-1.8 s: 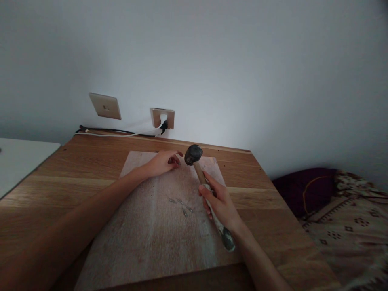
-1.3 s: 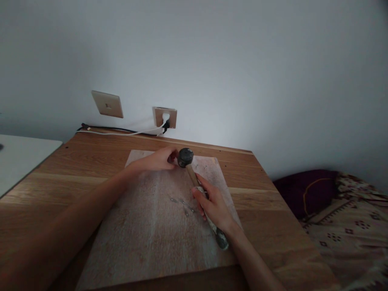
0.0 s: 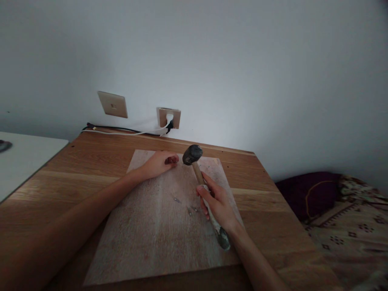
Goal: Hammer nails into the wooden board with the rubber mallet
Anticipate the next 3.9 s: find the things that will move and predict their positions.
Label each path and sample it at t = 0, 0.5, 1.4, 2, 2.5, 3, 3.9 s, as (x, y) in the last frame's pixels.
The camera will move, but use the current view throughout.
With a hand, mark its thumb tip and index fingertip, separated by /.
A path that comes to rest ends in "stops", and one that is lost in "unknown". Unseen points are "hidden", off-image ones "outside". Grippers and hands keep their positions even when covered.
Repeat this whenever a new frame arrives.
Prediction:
rubber mallet: (205, 192) (196, 191) (202, 190) (199, 191) (189, 190) (207, 183) (206, 184)
right hand: (196, 186)/(195, 170) (188, 187)/(187, 172) (193, 185)/(193, 170) (190, 185)/(190, 170) (180, 185)/(179, 170) (198, 175)/(199, 162) (198, 176)/(196, 166)

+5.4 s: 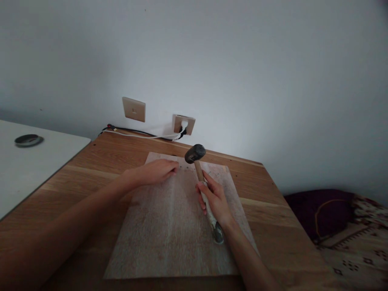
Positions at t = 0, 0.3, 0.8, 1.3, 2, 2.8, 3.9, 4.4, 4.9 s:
rubber mallet: (204, 189) (203, 190) (198, 192) (199, 192) (199, 192) (189, 192) (201, 221) (206, 209) (206, 209)
wooden board: (184, 210) (184, 210) (184, 210) (184, 210) (184, 210) (184, 210) (184, 210) (189, 209) (242, 212)
left hand: (173, 173)/(172, 176) (161, 165)/(160, 170) (166, 167)/(170, 166) (158, 187)/(163, 185) (164, 165)/(165, 165) (167, 168)/(169, 162) (176, 174)/(178, 161) (147, 232)/(154, 214) (223, 245)/(216, 216)
right hand: (196, 182)/(195, 169) (195, 183)/(193, 169) (188, 186)/(187, 171) (190, 186)/(190, 169) (191, 187)/(191, 170) (179, 187)/(179, 170) (197, 210)/(195, 213) (218, 235)/(216, 218) (272, 237)/(268, 225)

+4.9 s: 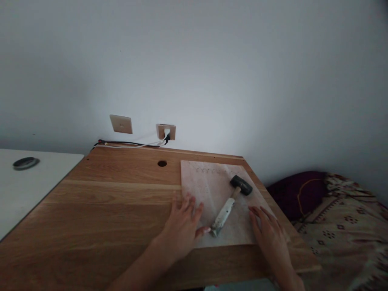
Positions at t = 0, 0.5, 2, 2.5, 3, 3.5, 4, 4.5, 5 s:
wooden board: (223, 199) (232, 197) (169, 208) stops
left hand: (207, 228)/(202, 206) (226, 240)/(220, 216) (166, 180)/(165, 176) (148, 170)/(151, 173) (155, 170)/(158, 173) (162, 155)/(160, 159) (163, 171)/(164, 172) (163, 158)/(160, 164) (163, 157)/(160, 160)
right hand: (249, 216)/(247, 208) (282, 229)/(274, 215) (202, 161)/(202, 163) (198, 164)/(191, 164) (189, 168)/(185, 169) (185, 170)/(180, 172) (179, 167)/(174, 169) (173, 166)/(170, 170) (171, 168)/(167, 174)

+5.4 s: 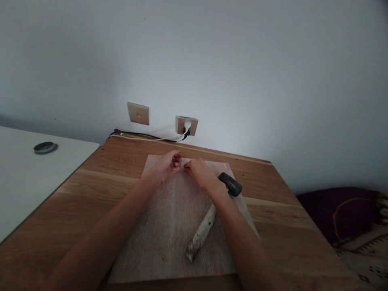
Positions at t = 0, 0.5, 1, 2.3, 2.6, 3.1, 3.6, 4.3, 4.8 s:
rubber mallet: (213, 211) (213, 211) (213, 211) (213, 211) (213, 211) (213, 211) (213, 211) (244, 235) (255, 228)
wooden board: (185, 213) (185, 213) (185, 213) (187, 206) (151, 196) (131, 189) (183, 207) (191, 215) (191, 215)
bunch of small metal nails: (176, 163) (185, 169) (190, 172) (189, 191) stops
left hand: (182, 152)/(179, 157) (185, 153)/(187, 159) (200, 165)/(195, 171) (160, 247)/(169, 232) (116, 230)/(122, 211) (61, 227)/(79, 214) (123, 238)/(133, 227) (204, 190)/(207, 195) (203, 179)/(205, 182)
right hand: (188, 168)/(185, 174) (185, 160)/(176, 160) (190, 153)/(184, 149) (237, 233)/(235, 217) (201, 237)/(201, 217) (180, 231)/(176, 212) (232, 232)/(228, 220) (243, 237)/(245, 220) (255, 233)/(249, 211)

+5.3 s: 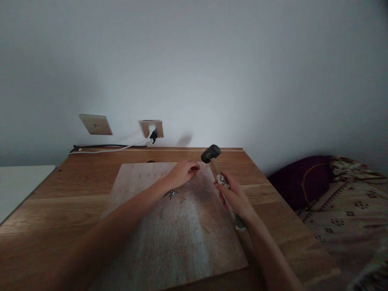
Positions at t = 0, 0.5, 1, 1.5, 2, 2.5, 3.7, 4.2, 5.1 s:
rubber mallet: (223, 184) (218, 191) (226, 191) (225, 197) (226, 194) (217, 194) (213, 198) stops
left hand: (195, 172)/(200, 172) (195, 174)/(200, 174) (196, 176)/(198, 169) (197, 175)/(199, 165) (183, 202)/(184, 198) (186, 179)/(190, 180) (183, 174)/(184, 166) (178, 186)/(177, 189) (180, 174)/(182, 176)
right hand: (215, 184)/(215, 174) (211, 189)/(211, 179) (219, 186)/(214, 178) (216, 194)/(211, 184) (219, 189)/(214, 180) (212, 191)/(208, 179) (206, 196)/(202, 183) stops

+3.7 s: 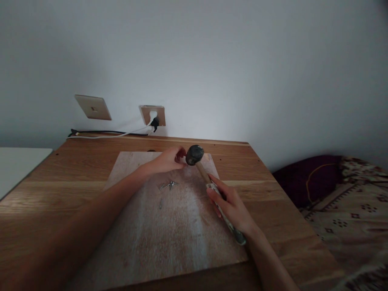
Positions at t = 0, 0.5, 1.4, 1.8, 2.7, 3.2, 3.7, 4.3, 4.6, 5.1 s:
rubber mallet: (213, 191) (213, 190) (212, 190) (210, 190) (204, 195) (209, 189) (207, 190) (204, 191) (197, 187) (198, 188)
left hand: (184, 165)/(185, 157) (178, 176)/(177, 179) (181, 165)/(183, 167) (181, 165)/(185, 166) (175, 167)/(178, 160) (187, 194)/(189, 196) (173, 165)/(174, 164) (173, 165)/(174, 164) (169, 166)/(175, 154) (172, 188)/(168, 187)
right hand: (207, 188)/(204, 175) (208, 186)/(205, 175) (206, 187)/(203, 175) (205, 187)/(201, 175) (198, 193)/(196, 179) (204, 186)/(203, 174) (202, 188)/(201, 175) (199, 189)/(197, 176) (189, 186)/(186, 172) (191, 185)/(190, 172)

